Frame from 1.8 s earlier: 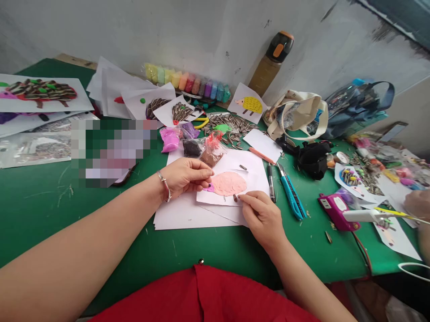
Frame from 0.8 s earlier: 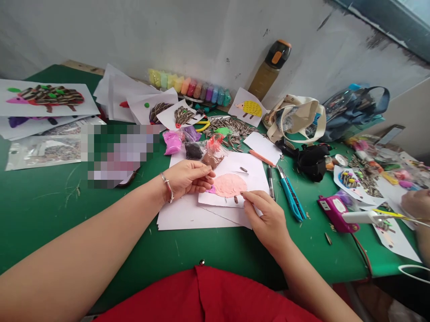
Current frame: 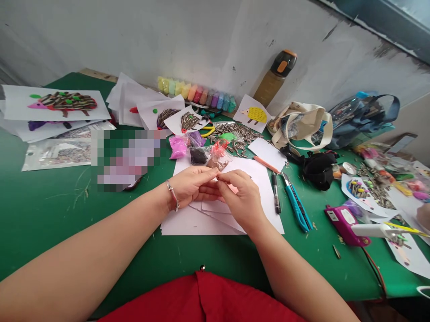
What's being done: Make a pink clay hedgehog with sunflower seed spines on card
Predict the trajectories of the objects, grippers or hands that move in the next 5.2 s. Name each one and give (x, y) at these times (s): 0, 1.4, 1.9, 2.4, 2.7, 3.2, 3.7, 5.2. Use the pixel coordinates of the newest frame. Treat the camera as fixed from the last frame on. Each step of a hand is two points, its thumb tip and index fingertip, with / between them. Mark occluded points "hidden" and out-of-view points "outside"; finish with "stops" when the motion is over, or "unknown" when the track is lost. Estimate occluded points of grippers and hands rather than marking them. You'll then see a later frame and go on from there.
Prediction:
small brown clay piece: (218, 175) (230, 177) (234, 192) (229, 204) stops
left hand: (227, 169)/(228, 179) (226, 171)/(229, 173) (224, 167)/(221, 173) (224, 175)/(220, 178) stops
right hand: (223, 182)/(214, 182) (232, 178)/(230, 179) (237, 195)/(230, 197) (234, 205)/(229, 208) (233, 206)/(229, 211) (239, 214)/(233, 203) (239, 219)/(229, 208) (234, 219)/(230, 208)

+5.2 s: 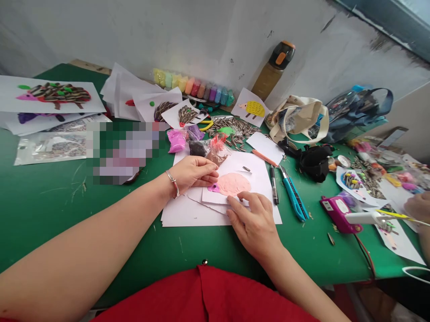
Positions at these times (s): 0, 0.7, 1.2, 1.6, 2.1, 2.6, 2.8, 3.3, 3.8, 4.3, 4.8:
left hand: (223, 167)/(218, 170) (222, 172)/(222, 173) (230, 205)/(229, 198) (225, 213)/(228, 198) (229, 212)/(229, 198) (228, 212)/(230, 198) (228, 212)/(230, 197) (228, 211)/(228, 196) (226, 210)/(227, 200) (227, 213)/(229, 197) (228, 214)/(229, 196)
right hand: (233, 210)/(229, 199) (239, 207)/(234, 197) (248, 217)/(246, 201) (237, 215)/(235, 197) (235, 215)/(231, 198) (235, 215)/(231, 197) (237, 214)/(232, 195) (234, 214)/(229, 197) (233, 215)/(227, 198) (234, 216)/(232, 195) (234, 216)/(231, 195)

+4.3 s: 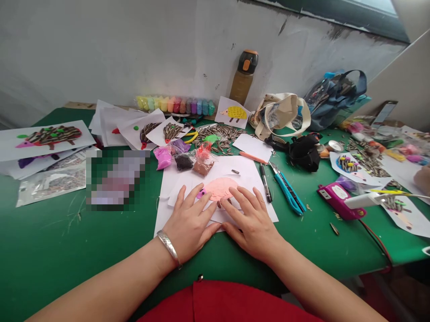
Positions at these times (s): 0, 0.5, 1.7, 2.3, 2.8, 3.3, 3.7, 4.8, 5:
left hand: (217, 220)/(219, 204) (219, 221)/(219, 203) (220, 225)/(220, 202) (220, 225)/(221, 204) (218, 222)/(220, 204) (215, 219)/(219, 208) (212, 216)/(220, 210) (218, 218)/(226, 211) (217, 218)/(223, 211)
right hand: (225, 222)/(221, 201) (225, 222)/(221, 201) (230, 222)/(225, 204) (227, 224)/(221, 208) (245, 209)/(236, 208) (221, 183)/(231, 193) (227, 185)/(229, 194) (240, 165)/(238, 175) (234, 151)/(232, 157)

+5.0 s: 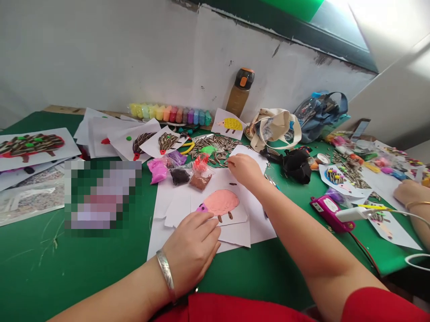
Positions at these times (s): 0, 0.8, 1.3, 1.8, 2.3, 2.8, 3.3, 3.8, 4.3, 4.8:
striped sunflower seed: (227, 164) (234, 216) (230, 219) (231, 216) stops
right hand: (232, 164)/(230, 170) (241, 219)/(237, 221) (234, 221)/(236, 232) (236, 218)/(238, 229) (235, 216)/(236, 226) (237, 214)/(239, 224) (237, 215)/(240, 224) (237, 215)/(241, 226) (237, 217)/(242, 228) (239, 216)/(237, 222)

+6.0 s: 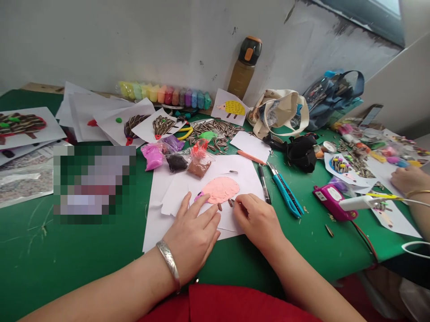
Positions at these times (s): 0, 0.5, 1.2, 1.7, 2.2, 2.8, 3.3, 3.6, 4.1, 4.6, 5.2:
striped sunflower seed: (233, 201) (232, 204) (233, 205) (232, 202) (232, 201) (231, 202) (226, 204) (224, 203) (224, 206) stops
right hand: (239, 203)/(237, 211) (238, 205)/(234, 211) (238, 205)/(235, 213) (238, 203)/(235, 209) (237, 203)/(235, 210) (237, 201)/(235, 208) (235, 208)/(230, 214) (232, 207)/(228, 214) (230, 208)/(230, 217) (229, 209)/(229, 219) (231, 211)/(232, 223)

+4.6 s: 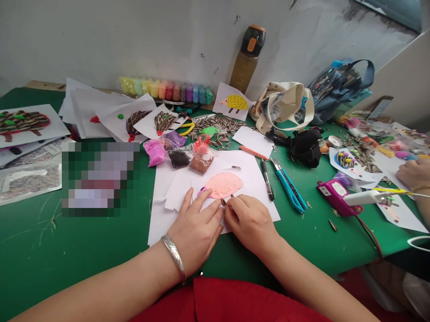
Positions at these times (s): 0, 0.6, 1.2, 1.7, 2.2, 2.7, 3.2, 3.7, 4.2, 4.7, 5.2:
left hand: (220, 222)/(227, 211) (220, 221)/(227, 211) (221, 221)/(227, 211) (220, 223)/(220, 221) (220, 223)/(220, 222) (221, 224)/(220, 220) (221, 227)/(220, 222) (220, 226)/(220, 222) (220, 225)/(221, 222) (220, 225)/(219, 222) (220, 222)/(224, 208)

